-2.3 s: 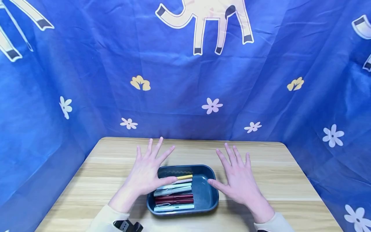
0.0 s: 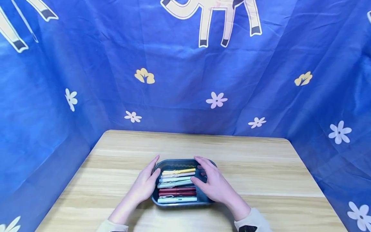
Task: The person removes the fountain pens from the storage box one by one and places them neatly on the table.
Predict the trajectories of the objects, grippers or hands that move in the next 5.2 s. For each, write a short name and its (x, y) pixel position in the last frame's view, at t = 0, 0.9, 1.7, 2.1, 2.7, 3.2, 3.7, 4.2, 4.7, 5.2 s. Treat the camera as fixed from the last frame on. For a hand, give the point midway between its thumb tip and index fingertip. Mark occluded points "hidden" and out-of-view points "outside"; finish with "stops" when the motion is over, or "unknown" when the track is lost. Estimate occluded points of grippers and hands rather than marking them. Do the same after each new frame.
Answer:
right hand: (182, 168) (181, 173) (184, 180) (183, 182) (184, 176) (183, 172) (182, 174) (180, 177) (181, 172) (179, 171)

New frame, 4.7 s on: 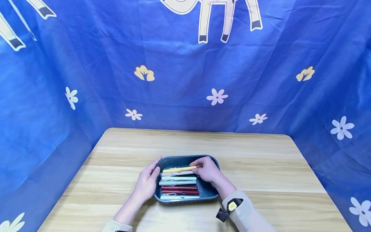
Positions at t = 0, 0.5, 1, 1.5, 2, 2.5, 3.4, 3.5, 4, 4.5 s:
yellow fountain pen: (180, 169) (178, 169) (179, 169) (180, 168) (182, 166) (188, 163) (204, 159) (207, 157) (219, 157) (230, 157)
right hand: (181, 170) (180, 168) (180, 166) (181, 165) (184, 163) (191, 160) (210, 157) (213, 156) (224, 157) (235, 159)

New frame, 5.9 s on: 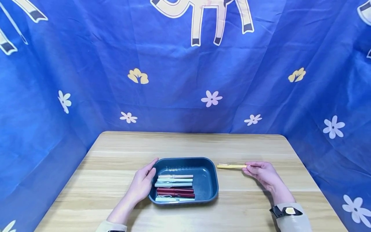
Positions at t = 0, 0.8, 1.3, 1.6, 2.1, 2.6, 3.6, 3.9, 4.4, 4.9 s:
right hand: (237, 167) (237, 169) (237, 166) (237, 165) (231, 160) (219, 159) (184, 169) (180, 170) (178, 176) (177, 178)

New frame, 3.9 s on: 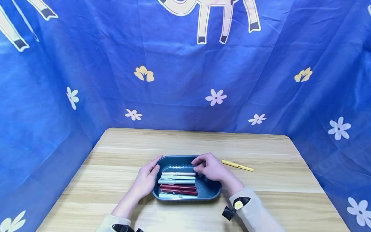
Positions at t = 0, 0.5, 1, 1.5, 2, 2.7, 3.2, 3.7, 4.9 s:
pale pink fountain pen: (179, 174) (179, 174) (178, 174) (179, 174) (178, 171) (179, 169) (179, 167) (181, 164) (202, 160)
right hand: (183, 168) (181, 173) (180, 175) (182, 176) (180, 172) (179, 166) (180, 163) (184, 161) (205, 158)

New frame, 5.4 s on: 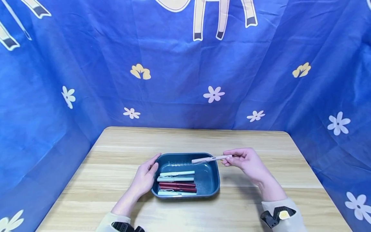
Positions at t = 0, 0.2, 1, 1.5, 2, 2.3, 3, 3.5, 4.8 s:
pale pink fountain pen: (211, 159) (216, 158) (234, 157) (237, 162) (235, 168) stops
right hand: (216, 157) (222, 157) (237, 158) (240, 164) (239, 169) (239, 171) (239, 171) (240, 169) (213, 158)

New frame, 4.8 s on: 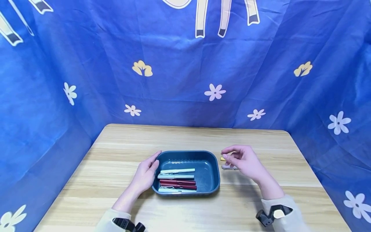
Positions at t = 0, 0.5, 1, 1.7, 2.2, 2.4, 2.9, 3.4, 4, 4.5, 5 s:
pale mint fountain pen: (177, 171) (177, 171) (177, 171) (176, 171) (176, 169) (174, 168) (175, 165) (178, 163) (185, 158) (190, 156) (199, 155)
right hand: (213, 156) (189, 159) (178, 168) (178, 171) (178, 169) (177, 168) (176, 163) (180, 159) (188, 155) (194, 153) (205, 152)

